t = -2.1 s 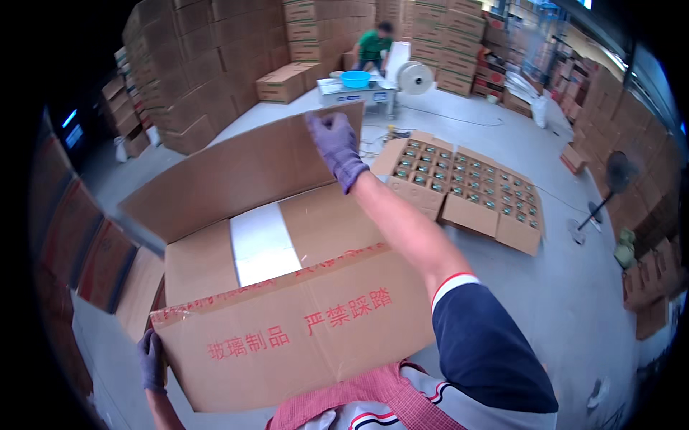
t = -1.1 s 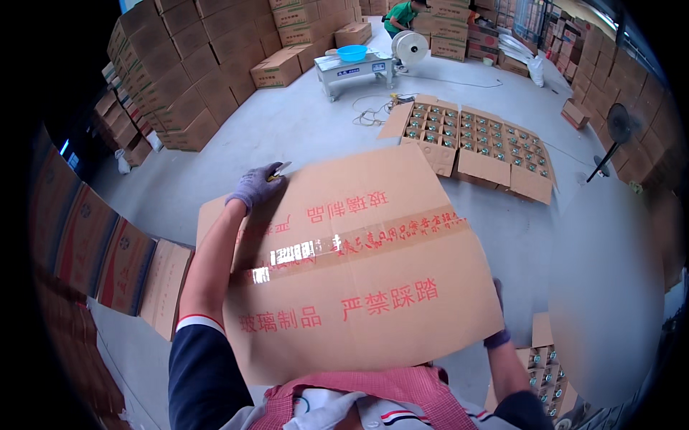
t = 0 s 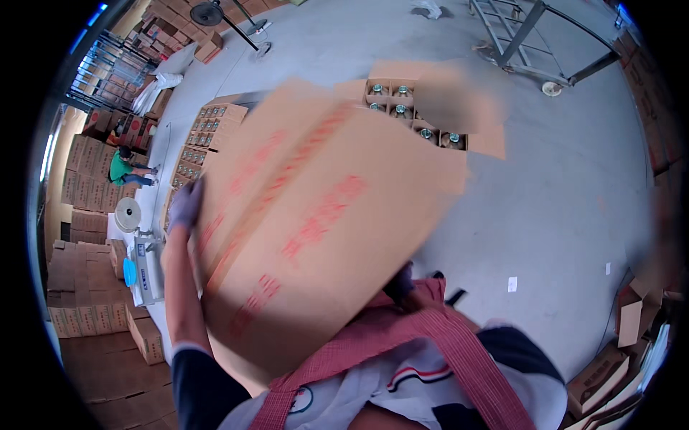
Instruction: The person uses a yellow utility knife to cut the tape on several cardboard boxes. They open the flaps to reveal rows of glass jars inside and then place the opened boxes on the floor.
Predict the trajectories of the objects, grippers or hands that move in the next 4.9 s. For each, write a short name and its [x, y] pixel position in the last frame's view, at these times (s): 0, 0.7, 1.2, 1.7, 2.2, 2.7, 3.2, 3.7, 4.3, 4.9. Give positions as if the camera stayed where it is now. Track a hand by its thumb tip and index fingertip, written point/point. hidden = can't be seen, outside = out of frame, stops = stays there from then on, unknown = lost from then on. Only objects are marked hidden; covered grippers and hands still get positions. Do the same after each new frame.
cardboard box of glass jars with red print: [318, 231] [415, 301] [402, 275] [398, 284] [410, 220] [407, 211] [407, 211] [407, 211] [407, 211] [406, 224]
yellow utility knife: hidden hidden [339, 211] [344, 209] [333, 197] [361, 203] [505, 235] [464, 211] [372, 205] [317, 218]
left hand: [208, 179]/[200, 185] [415, 224]/[406, 225] [350, 209]/[348, 212] [342, 204]/[346, 208] [333, 182]/[341, 186] [349, 239]/[352, 240] [415, 216]/[418, 210] [457, 185]/[459, 187] [373, 192]/[376, 196] [330, 218]/[326, 216]
right hand: [408, 258]/[389, 251] [435, 355]/[430, 350] [453, 333]/[442, 329] [482, 315]/[479, 312] [460, 187]/[463, 193] [368, 209]/[369, 206] [502, 234]/[504, 236] [464, 214]/[464, 223] [415, 207]/[422, 198] [414, 270]/[419, 267]

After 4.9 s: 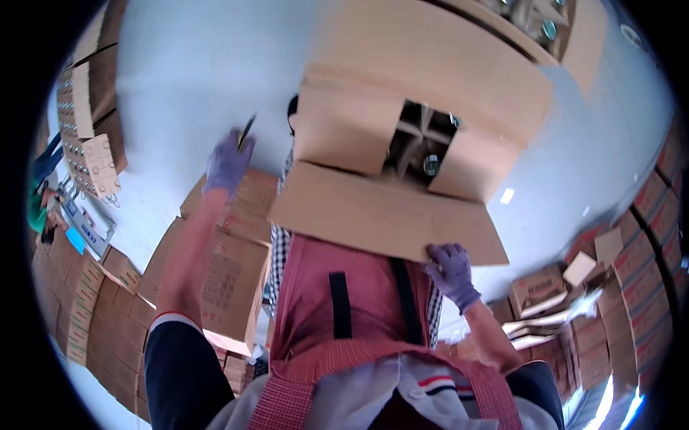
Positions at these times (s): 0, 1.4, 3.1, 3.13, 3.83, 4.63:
cardboard box of glass jars with red print: [415, 134] [417, 133] [441, 70] [446, 77] [426, 75] [414, 78]
yellow utility knife: [241, 140] [345, 37] [201, 116] [209, 121] [324, 197] [359, 271]
left hand: [266, 134]/[256, 127] [407, 67]/[396, 40] [219, 58]/[224, 47] [206, 59]/[211, 50] [284, 171]/[287, 171] [345, 251]/[354, 229]
right hand: [432, 255]/[438, 244] [395, 213]/[392, 204] [543, 190]/[555, 181] [550, 200]/[566, 192] [483, 185]/[466, 176] [376, 268]/[372, 256]

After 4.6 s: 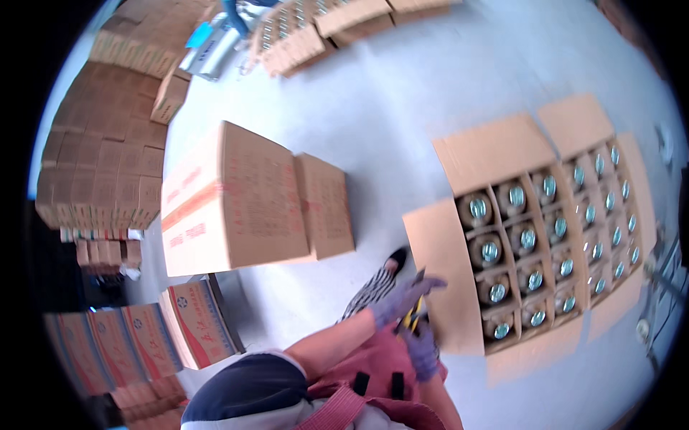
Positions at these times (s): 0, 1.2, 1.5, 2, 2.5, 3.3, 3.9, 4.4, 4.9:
cardboard box of glass jars with red print: [231, 199] [231, 199] [231, 199] [231, 199] [231, 199] [214, 222] [241, 208] [260, 195] [300, 288]
yellow utility knife: [412, 306] [214, 206] [292, 173] [275, 200] [197, 209] [178, 261] [212, 153] [208, 135] [212, 192]
left hand: [433, 282]/[441, 281] [197, 241]/[189, 235] [200, 243]/[188, 236] [199, 246]/[186, 237] [191, 209]/[201, 206] [182, 244]/[186, 247] [214, 153]/[214, 144] [212, 135]/[215, 134] [215, 198]/[220, 189]
right hand: [405, 325]/[407, 317] [212, 206]/[216, 201] [285, 173]/[297, 175] [269, 205]/[278, 209] [199, 211]/[202, 191] [234, 198]/[249, 200] [229, 242]/[247, 244] [309, 258]/[307, 247] [318, 312]/[314, 298]

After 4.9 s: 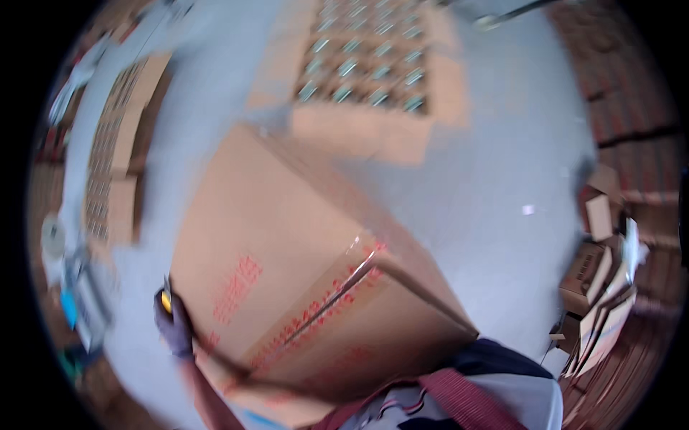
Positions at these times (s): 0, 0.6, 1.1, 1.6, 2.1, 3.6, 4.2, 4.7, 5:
cardboard box of glass jars with red print: [312, 285] [419, 225] [373, 260] [355, 266] [352, 246] [348, 188] stops
yellow utility knife: [166, 300] [342, 111] [321, 166] [314, 182] hidden [329, 174] [424, 199] [432, 205] [307, 181]
left hand: [172, 297]/[168, 290] [355, 118]/[344, 102] [328, 166]/[314, 169] [314, 186]/[308, 183] [269, 191]/[277, 194] [288, 227]/[288, 225] [410, 146]/[411, 146] [410, 158]/[415, 151] [303, 162]/[308, 169]
right hand: [347, 281]/[333, 284] [419, 258]/[406, 255] [406, 323]/[403, 318] [403, 328]/[392, 326] [451, 277]/[440, 268] [340, 175]/[336, 174] [415, 198]/[421, 206] [428, 199]/[429, 208] [365, 173]/[373, 165]

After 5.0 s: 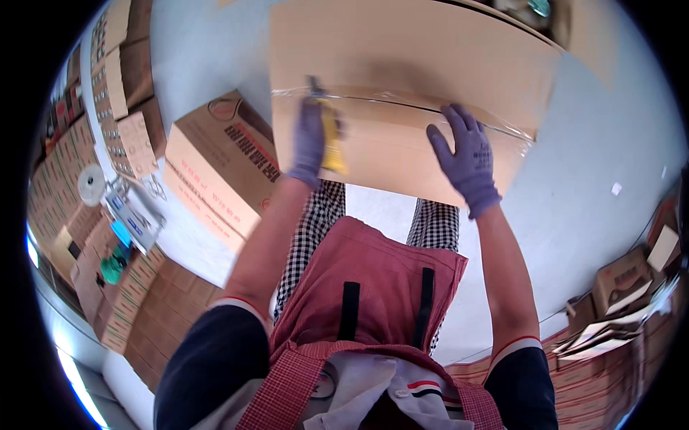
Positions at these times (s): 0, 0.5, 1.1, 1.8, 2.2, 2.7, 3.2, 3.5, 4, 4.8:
cardboard box of glass jars with red print: [409, 105] [407, 127] [426, 126] [403, 103] [401, 89] [397, 122] [399, 153] [422, 117] [357, 82] [394, 83]
yellow utility knife: [328, 129] [257, 161] outside hidden hidden [340, 45] [382, 32] [390, 74] [204, 88] [312, 200]
left hand: [318, 99]/[330, 102] [262, 151]/[257, 146] [404, 6]/outside outside outside [344, 67]/[351, 38] [387, 36]/[380, 26] [399, 84]/[405, 71] [219, 88]/[217, 90] [287, 179]/[296, 176]
right hand: [432, 134]/[450, 111] [427, 224]/[436, 221] [432, 272]/[430, 255] [353, 216]/[364, 204] [387, 163]/[388, 177] [385, 209]/[388, 205] [406, 233]/[398, 212] [420, 195]/[407, 173] [415, 190]/[424, 177] [512, 199]/[505, 185]

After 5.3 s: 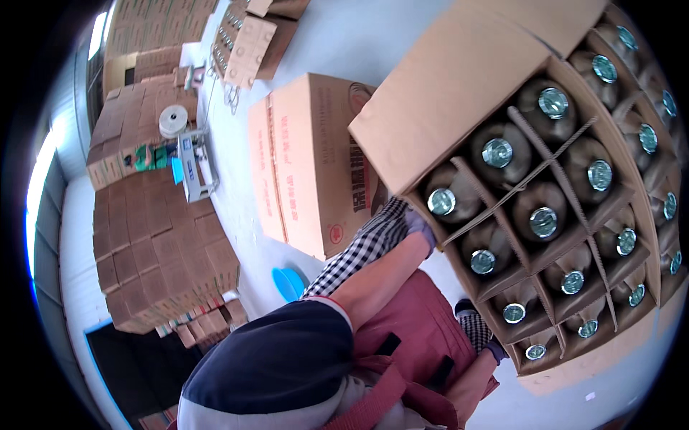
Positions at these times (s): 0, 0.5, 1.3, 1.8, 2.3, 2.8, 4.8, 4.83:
cardboard box of glass jars with red print: [538, 220] [534, 186] stops
cardboard box of glass jars with red print: [312, 161] [312, 161] [312, 161] [312, 161] [312, 161] [312, 161] [300, 178] [303, 176]
yellow utility knife: [397, 282] [413, 333] [266, 208] [268, 187] [308, 143] [314, 180] [255, 128] [256, 127]
left hand: [425, 194]/[436, 192] [419, 300]/[435, 287] [279, 219]/[272, 231] [280, 228]/[271, 237] [278, 208]/[269, 209] [282, 197]/[289, 191] [258, 130]/[258, 125] [258, 128]/[259, 124]
right hand: [530, 332]/[528, 315] [412, 326]/[421, 309] [264, 214]/[267, 205] [265, 184]/[269, 180] [304, 146]/[314, 148] [308, 182]/[320, 185] [321, 223]/[327, 220] [334, 223]/[340, 221]

